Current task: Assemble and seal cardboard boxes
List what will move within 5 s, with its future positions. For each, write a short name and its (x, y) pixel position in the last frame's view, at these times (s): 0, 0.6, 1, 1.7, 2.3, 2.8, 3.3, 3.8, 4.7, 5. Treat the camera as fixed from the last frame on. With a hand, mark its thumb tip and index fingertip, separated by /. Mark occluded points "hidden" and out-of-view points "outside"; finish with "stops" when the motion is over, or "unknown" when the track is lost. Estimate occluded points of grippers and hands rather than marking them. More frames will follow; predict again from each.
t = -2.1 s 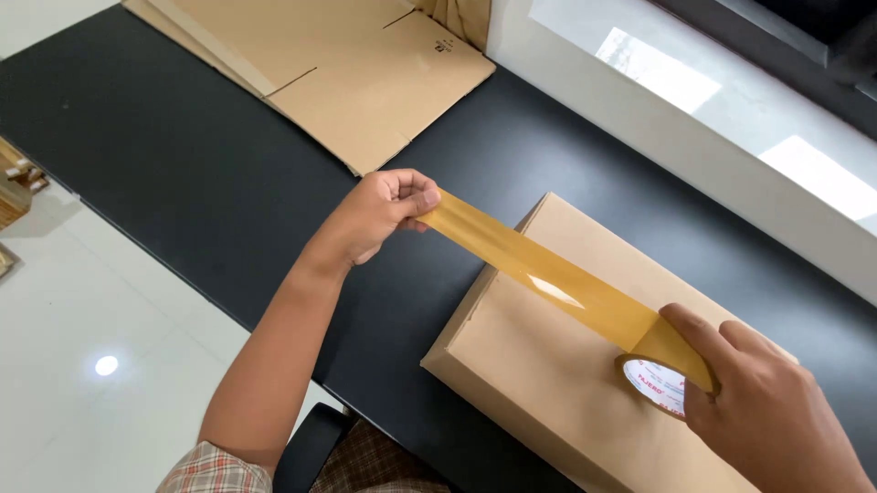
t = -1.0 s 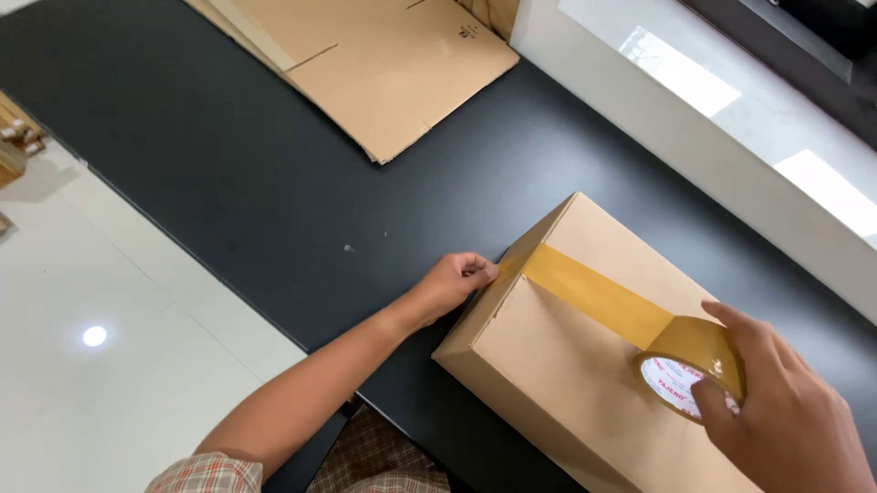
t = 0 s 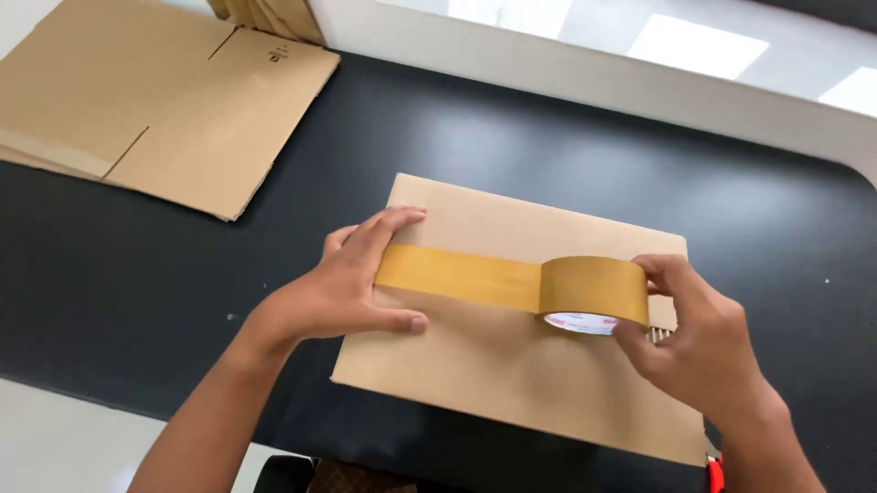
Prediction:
roll of brown packing tape: (593, 294) (675, 317) (661, 315) (734, 337) (743, 351) (754, 365) (754, 365) (754, 365) (706, 377) (734, 382)
red-handled scissors: (714, 468) (714, 468) (714, 468) (714, 468) (714, 468) (714, 468) (704, 467) (695, 466) (706, 468) (684, 456)
left hand: (425, 326)/(426, 221) (447, 343)/(427, 212) (539, 363)/(495, 214) (503, 345)/(499, 211) (484, 348)/(492, 214) (415, 260)/(445, 212) (552, 316)/(588, 279) (519, 340)/(560, 300) (678, 336)/(653, 328) (678, 348)/(633, 324)
right hand: (625, 321)/(638, 276) (681, 332)/(690, 315) (662, 327)/(676, 307) (776, 348)/(747, 298) (771, 374)/(730, 312) (743, 416)/(728, 325) (612, 383)/(591, 321) (705, 476)/(712, 466) (635, 372)/(642, 367) (682, 477)/(688, 462)

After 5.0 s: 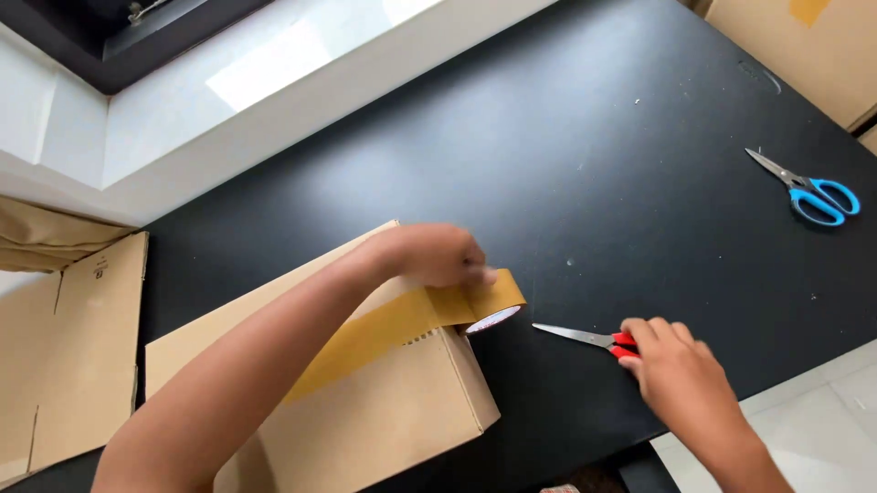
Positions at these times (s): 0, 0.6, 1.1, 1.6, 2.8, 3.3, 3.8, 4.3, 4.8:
assembled cardboard box: (318, 379) (318, 379) (318, 379) (318, 379) (318, 379) (318, 379) (318, 379) (301, 393) (336, 364)
roll of brown packing tape: (491, 301) (503, 297) (514, 288) (511, 286) (533, 225) (543, 245) (495, 274) stops
red-handled scissors: (610, 342) (613, 404) (519, 370) (513, 368) (648, 296) stops
left hand: (496, 276)/(453, 282) (506, 277)/(497, 279) (513, 270)/(505, 270) (510, 268)/(503, 270) (501, 254)/(499, 249) unknown
right hand: (625, 360)/(625, 342) (638, 442)/(621, 419) (532, 377)/(521, 421) (513, 380)/(522, 407) (568, 247)/(553, 249) (536, 276)/(544, 269) (435, 319)/(414, 301) (421, 330)/(395, 273) (502, 350)/(499, 338)

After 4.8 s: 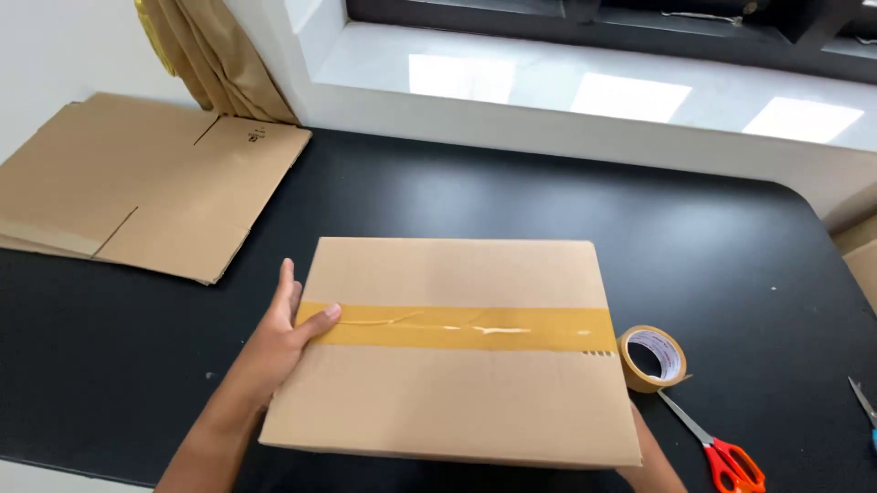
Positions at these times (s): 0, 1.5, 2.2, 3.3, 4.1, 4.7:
assembled cardboard box: (455, 349) (449, 341) (434, 348) (494, 355) stops
roll of brown packing tape: (651, 359) (651, 359) (648, 362) (496, 311) (470, 307) (470, 307)
left hand: (340, 308)/(285, 263) (284, 293)/(276, 243) (366, 363)/(367, 269) (418, 365)/(383, 261) (437, 285)/(425, 215) (381, 289)/(387, 221)
right hand: (591, 426)/(579, 414) (481, 391)/(462, 319) (654, 354)/(644, 418) (519, 333)/(552, 324) (487, 329)/(517, 310) (503, 327)/(469, 271)

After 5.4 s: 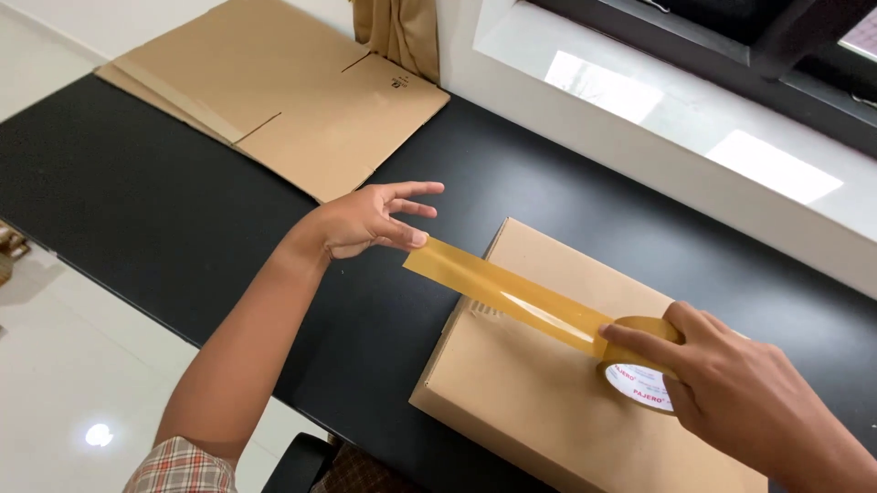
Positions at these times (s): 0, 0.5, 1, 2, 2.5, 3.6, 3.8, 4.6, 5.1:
roll of brown packing tape: (644, 364) (632, 358) (631, 357) (641, 341) (638, 346) (810, 480) (789, 468) (844, 471) (844, 471)
left hand: (423, 243)/(440, 191) (419, 247)/(436, 198) (439, 280)/(453, 241) (450, 269)/(446, 231) (518, 346)/(536, 213) (505, 349)/(527, 214) (507, 347)/(529, 214) (481, 277)/(483, 210) (422, 249)/(426, 261)
right hand: (674, 361)/(612, 334) (664, 357)/(599, 335) (658, 353)/(600, 325) (641, 373)/(686, 285) (650, 378)/(705, 299) outside/(822, 449) outside/(792, 441) (553, 429)/(555, 320) (704, 439)/(695, 377)

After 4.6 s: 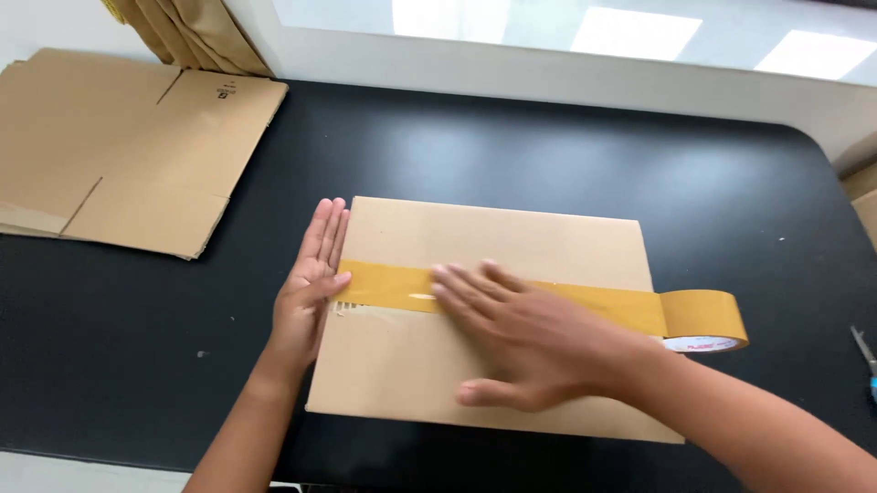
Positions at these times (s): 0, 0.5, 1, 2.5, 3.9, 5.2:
assembled cardboard box: (493, 318) (493, 318) (463, 326) (440, 316) stops
roll of brown packing tape: (703, 322) (703, 322) (703, 322) (703, 322) (664, 331) (699, 273)
red-handled scissors: (725, 406) (725, 406) (725, 406) (692, 386) (643, 380) (665, 380)
left hand: (348, 275)/(330, 204) (292, 267)/(306, 276) (292, 303)/(317, 275) (515, 336)/(489, 298) (656, 316)/(672, 295) (669, 271)/(697, 233)
right hand: (456, 399)/(431, 289) (584, 351)/(559, 295) (646, 386)/(626, 401) (688, 391)/(699, 393) (671, 392)/(638, 440) (673, 399)/(672, 399)

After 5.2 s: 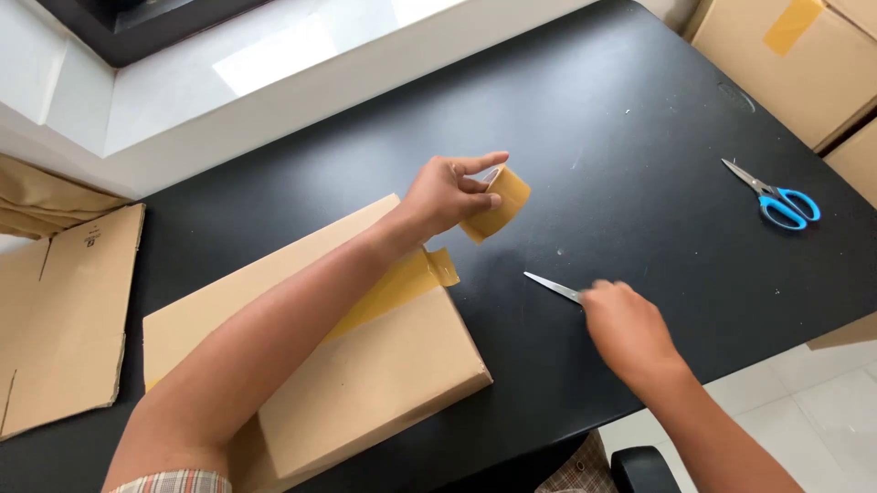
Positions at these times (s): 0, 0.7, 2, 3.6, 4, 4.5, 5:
assembled cardboard box: (315, 349) (315, 349) (315, 349) (595, 321) (740, 353) (821, 443) outside
roll of brown packing tape: (495, 201) (492, 188) (499, 223) hidden (551, 254) stops
left hand: (498, 205)/(507, 158) (495, 188)/(501, 136) (384, 218)/(383, 164) (440, 474)/(403, 368) (560, 416)/(524, 291) outside/(614, 372) (784, 362)/(740, 261)
right hand: (582, 311)/(585, 311) (450, 270)/(457, 288) (491, 243)/(514, 240) outside outside outside outside

